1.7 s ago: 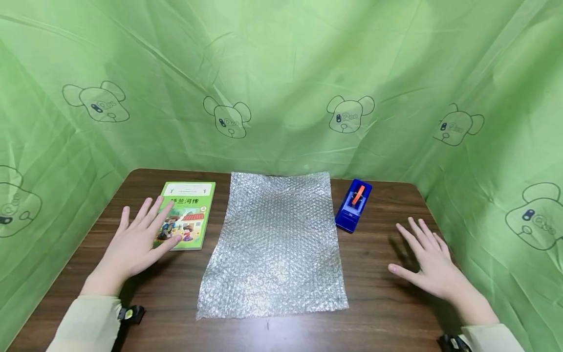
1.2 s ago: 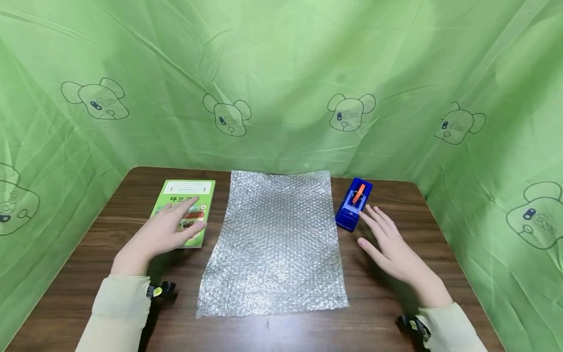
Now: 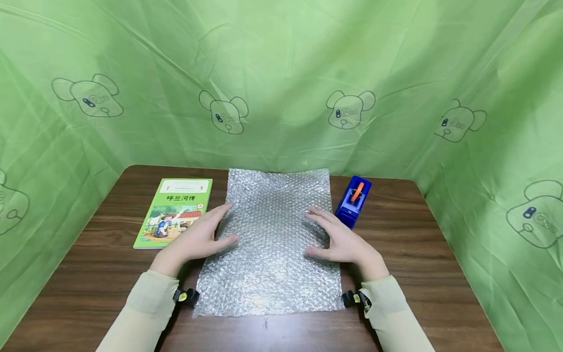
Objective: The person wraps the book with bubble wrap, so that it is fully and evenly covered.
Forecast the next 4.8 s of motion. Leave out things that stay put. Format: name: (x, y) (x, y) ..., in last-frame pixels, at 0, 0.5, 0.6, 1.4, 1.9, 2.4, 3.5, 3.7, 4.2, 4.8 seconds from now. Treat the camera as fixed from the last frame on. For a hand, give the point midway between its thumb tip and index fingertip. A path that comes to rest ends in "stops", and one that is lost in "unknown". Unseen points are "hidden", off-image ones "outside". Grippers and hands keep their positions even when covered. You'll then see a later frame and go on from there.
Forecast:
left hand: (232, 221) (232, 225) (232, 226) (226, 226) (223, 227) (220, 225) (214, 218) (214, 218) (213, 217) (238, 237)
right hand: (305, 234) (304, 244) (304, 244) (301, 241) (301, 241) (303, 237) (300, 241) (300, 242) stops

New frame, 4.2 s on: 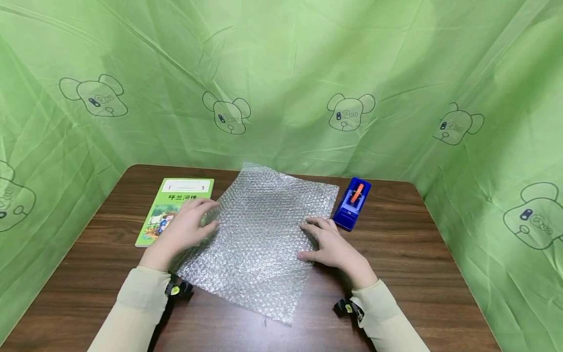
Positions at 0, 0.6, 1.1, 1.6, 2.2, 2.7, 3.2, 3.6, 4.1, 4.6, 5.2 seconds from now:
left hand: (215, 214) (239, 234) (241, 237) (238, 237) stops

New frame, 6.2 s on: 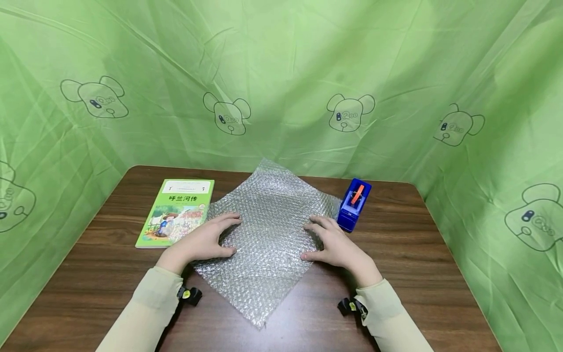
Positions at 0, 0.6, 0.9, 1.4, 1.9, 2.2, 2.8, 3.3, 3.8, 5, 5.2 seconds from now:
left hand: (236, 236) (226, 225) (221, 219) (199, 201) (176, 193) (166, 193) (154, 197) (156, 202) (160, 204) (155, 202) (156, 200)

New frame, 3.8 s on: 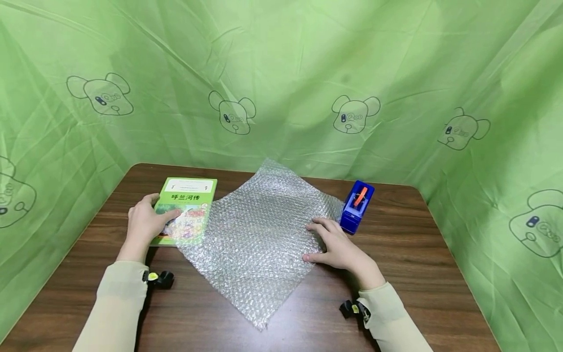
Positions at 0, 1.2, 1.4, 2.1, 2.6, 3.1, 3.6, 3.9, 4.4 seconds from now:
green illustrated book: (180, 210) (179, 210) (179, 209) (180, 208) (184, 206) (172, 199) (157, 189) (149, 183) (166, 179)
left hand: (163, 202) (158, 200) (159, 198) (159, 198) (161, 197) (144, 192) (125, 187) (117, 185) (134, 179)

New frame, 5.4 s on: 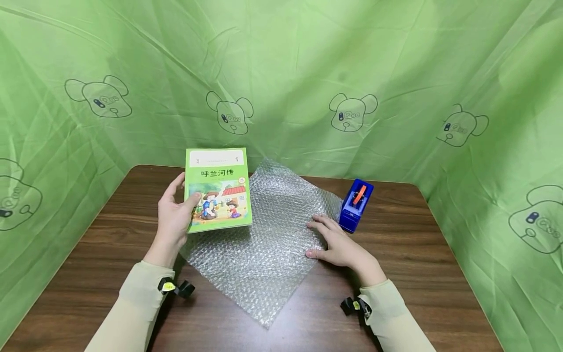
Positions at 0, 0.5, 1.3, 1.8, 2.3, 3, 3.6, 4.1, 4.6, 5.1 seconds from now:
green illustrated book: (217, 189) (236, 196) (259, 215) (267, 222) (268, 219) (268, 222) stops
left hand: (187, 182) (208, 189) (234, 207) (243, 212) (244, 211) (244, 216) stops

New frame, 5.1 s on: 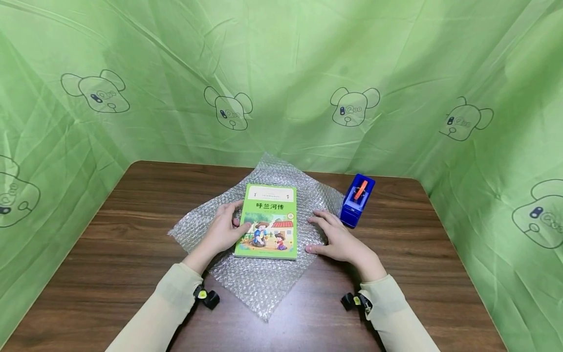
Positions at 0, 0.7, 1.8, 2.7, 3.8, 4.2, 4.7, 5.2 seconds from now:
left hand: (244, 213) (247, 218) (248, 248) (248, 246) (246, 245) (245, 242) (248, 235) (250, 238)

